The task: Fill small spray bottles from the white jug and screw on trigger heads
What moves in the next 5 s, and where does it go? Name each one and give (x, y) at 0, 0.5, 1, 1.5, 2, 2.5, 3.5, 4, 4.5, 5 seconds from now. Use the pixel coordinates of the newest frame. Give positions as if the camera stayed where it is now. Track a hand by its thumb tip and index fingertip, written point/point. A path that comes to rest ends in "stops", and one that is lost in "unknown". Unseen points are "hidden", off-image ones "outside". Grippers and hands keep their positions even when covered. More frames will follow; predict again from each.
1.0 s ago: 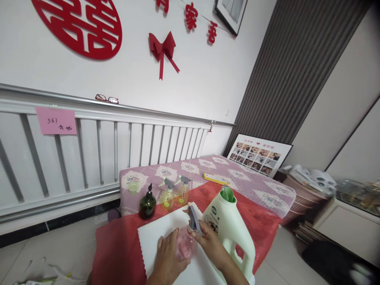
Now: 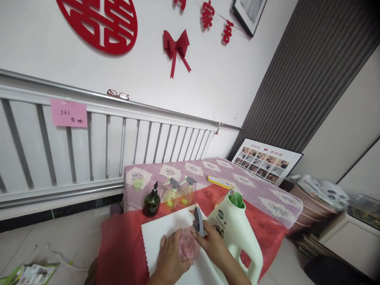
pink spray bottle: (188, 245) (190, 245) (189, 245) (189, 244) (189, 245) (189, 244) (192, 240) (193, 240) (193, 246) (194, 251)
right hand: (194, 232)/(193, 230) (193, 230)/(193, 227) (194, 231)/(190, 223) (192, 229)/(190, 217) (194, 230)/(191, 226) (194, 232)/(193, 228) (195, 230)/(193, 222) (195, 231)/(191, 223) (196, 234)/(192, 224) (198, 235)/(193, 228)

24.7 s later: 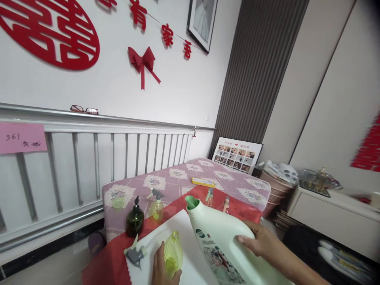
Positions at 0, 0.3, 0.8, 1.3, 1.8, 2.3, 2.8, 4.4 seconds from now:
white detergent jug: (229, 249) (232, 252) (233, 255) (236, 255) (239, 255) (246, 259) (244, 258) (244, 257)
right hand: (233, 235)/(232, 233) (232, 236)/(240, 244) (225, 233)/(237, 240) (222, 232)/(233, 238) (222, 232)/(232, 235) (223, 233)/(231, 233) (219, 231)/(230, 231) (219, 230)/(230, 229)

